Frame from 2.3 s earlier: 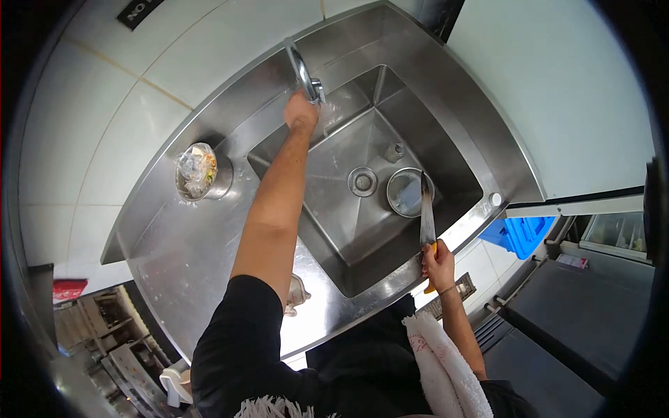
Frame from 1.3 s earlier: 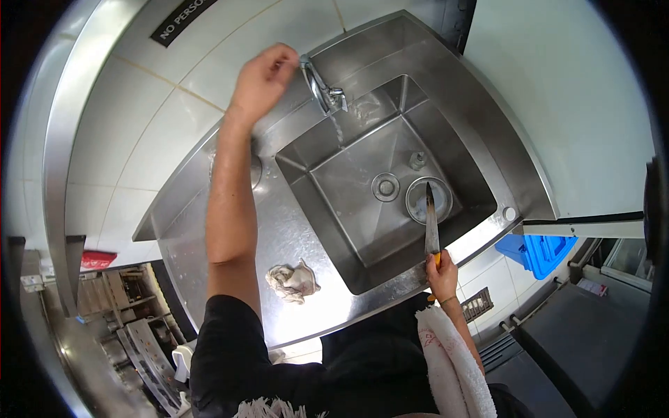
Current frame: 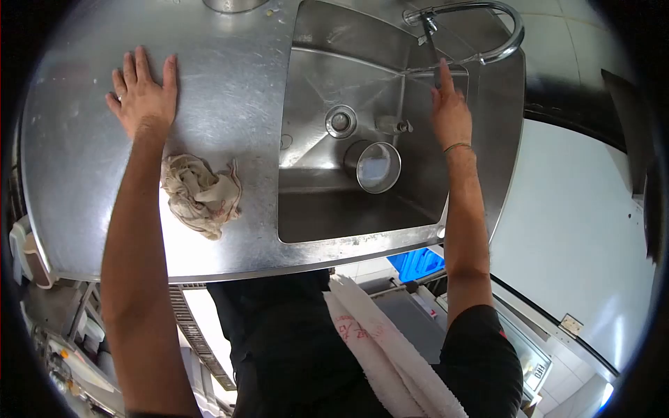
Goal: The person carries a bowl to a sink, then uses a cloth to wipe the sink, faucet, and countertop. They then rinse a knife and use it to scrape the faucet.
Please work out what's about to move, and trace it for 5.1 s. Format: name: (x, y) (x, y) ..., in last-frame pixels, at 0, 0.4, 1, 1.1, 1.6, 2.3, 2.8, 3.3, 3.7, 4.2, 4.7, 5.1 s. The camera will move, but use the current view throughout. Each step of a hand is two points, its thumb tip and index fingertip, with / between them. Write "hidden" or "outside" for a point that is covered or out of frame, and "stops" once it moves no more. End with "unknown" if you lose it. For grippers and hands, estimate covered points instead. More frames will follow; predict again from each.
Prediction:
knife with orange handle: (436, 57) (442, 50) (439, 46) (440, 46) (432, 47) (432, 43) (432, 41) (435, 43) (430, 37) (420, 39) (414, 37) (420, 35)
right hand: (436, 92)/(443, 65) (444, 93)/(447, 61) (445, 86)/(445, 54) (445, 86)/(445, 54) (436, 87)/(437, 52) (438, 83)/(438, 51) (439, 81)/(437, 48) (438, 85)/(440, 51) (435, 86)/(440, 45) (419, 62)/(430, 34) (412, 66)/(425, 39) (419, 60)/(431, 28)

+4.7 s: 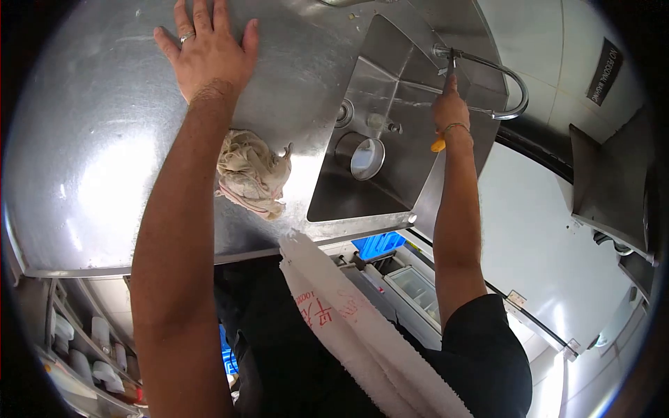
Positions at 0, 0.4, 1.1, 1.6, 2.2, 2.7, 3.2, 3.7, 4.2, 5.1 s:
right hand: (443, 101)/(455, 81) (449, 98)/(462, 75) (442, 91)/(450, 76) (444, 96)/(458, 75) (448, 97)/(455, 73) (441, 92)/(450, 72) (449, 99)/(457, 73) (449, 107)/(460, 81) (451, 112)/(464, 86) (445, 111)/(457, 85)

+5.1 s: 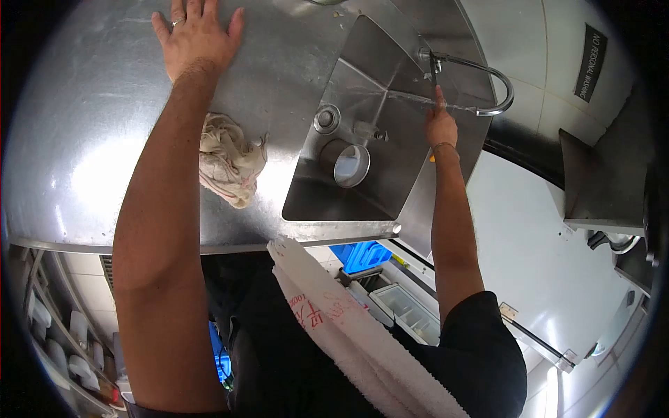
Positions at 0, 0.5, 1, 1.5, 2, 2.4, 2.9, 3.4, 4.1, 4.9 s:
knife with orange handle: (435, 84) (441, 85) (442, 84) (430, 88) (439, 84) (437, 89) (451, 100) (446, 91) (446, 87) (442, 80)
right hand: (430, 112)/(442, 86) (433, 114)/(446, 89) (435, 110)/(447, 85) (425, 116)/(436, 90) (430, 108)/(446, 85) (436, 120)/(440, 96) (452, 129)/(456, 106) (449, 120)/(450, 96) (444, 113)/(450, 88) (431, 99)/(449, 79)

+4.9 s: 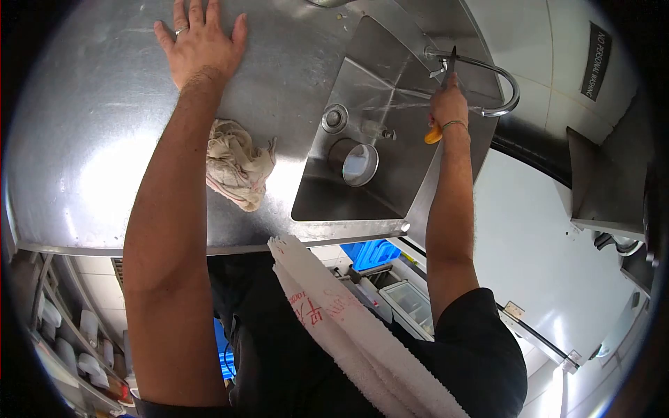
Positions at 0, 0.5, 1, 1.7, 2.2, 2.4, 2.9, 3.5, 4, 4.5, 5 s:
knife with orange handle: (447, 79) (434, 80) (439, 72) (439, 73) (445, 69) (439, 63) (442, 64) (433, 65) (440, 70) (452, 73) (434, 72)
right hand: (437, 99)/(454, 79) (430, 90)/(442, 78) (432, 87)/(439, 74) (432, 86)/(436, 79) (438, 82)/(438, 91) (432, 78)/(432, 87) (436, 73)/(433, 83) (425, 75)/(424, 81) (432, 80)/(432, 85) (450, 79)/(449, 78) (428, 80)/(428, 84)

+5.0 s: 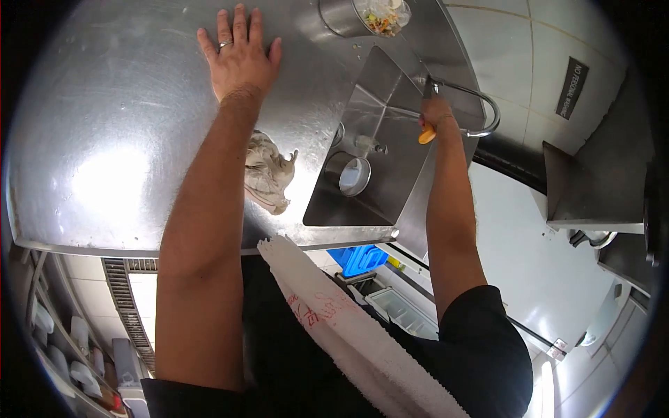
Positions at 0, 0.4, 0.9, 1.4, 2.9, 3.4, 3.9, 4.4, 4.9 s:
knife with orange handle: (428, 97) (436, 95) (429, 103) (437, 107) (441, 114) (439, 113) (426, 115) (410, 120) (411, 161)
right hand: (422, 104)/(422, 107) (428, 109)/(429, 107) (424, 119)/(435, 102) (427, 127)/(441, 109) (439, 136)/(444, 118) (433, 135)/(442, 116) (420, 133)/(431, 117) (405, 128)/(415, 120) (405, 169)/(413, 159)

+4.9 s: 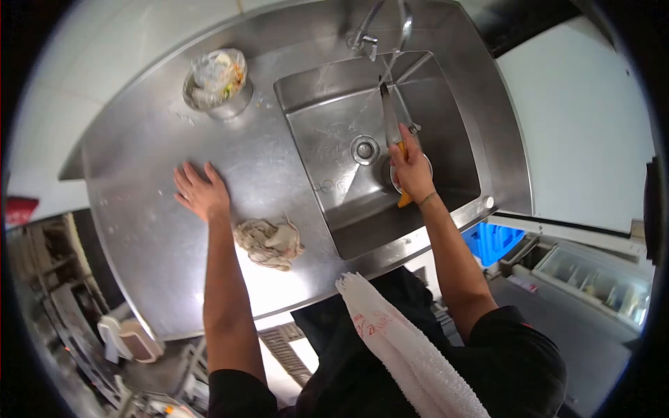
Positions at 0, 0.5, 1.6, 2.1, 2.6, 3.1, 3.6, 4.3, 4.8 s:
knife with orange handle: (394, 134) (424, 115) (419, 100) (397, 75) (393, 64) stops
left hand: (208, 165)/(184, 162) (367, 77)/(351, 66) (361, 46)/(346, 45) (362, 45)/(355, 44) (363, 46)/(362, 45) (367, 43)/(365, 49) (362, 40)/(359, 47) (362, 40)/(352, 44) (362, 39)/(351, 45)
right hand: (392, 149)/(400, 128) (427, 130)/(424, 124) (427, 113)/(421, 104) (403, 95)/(397, 84) (398, 87)/(395, 71) (397, 90)/(396, 74) (399, 90)/(394, 76) stops

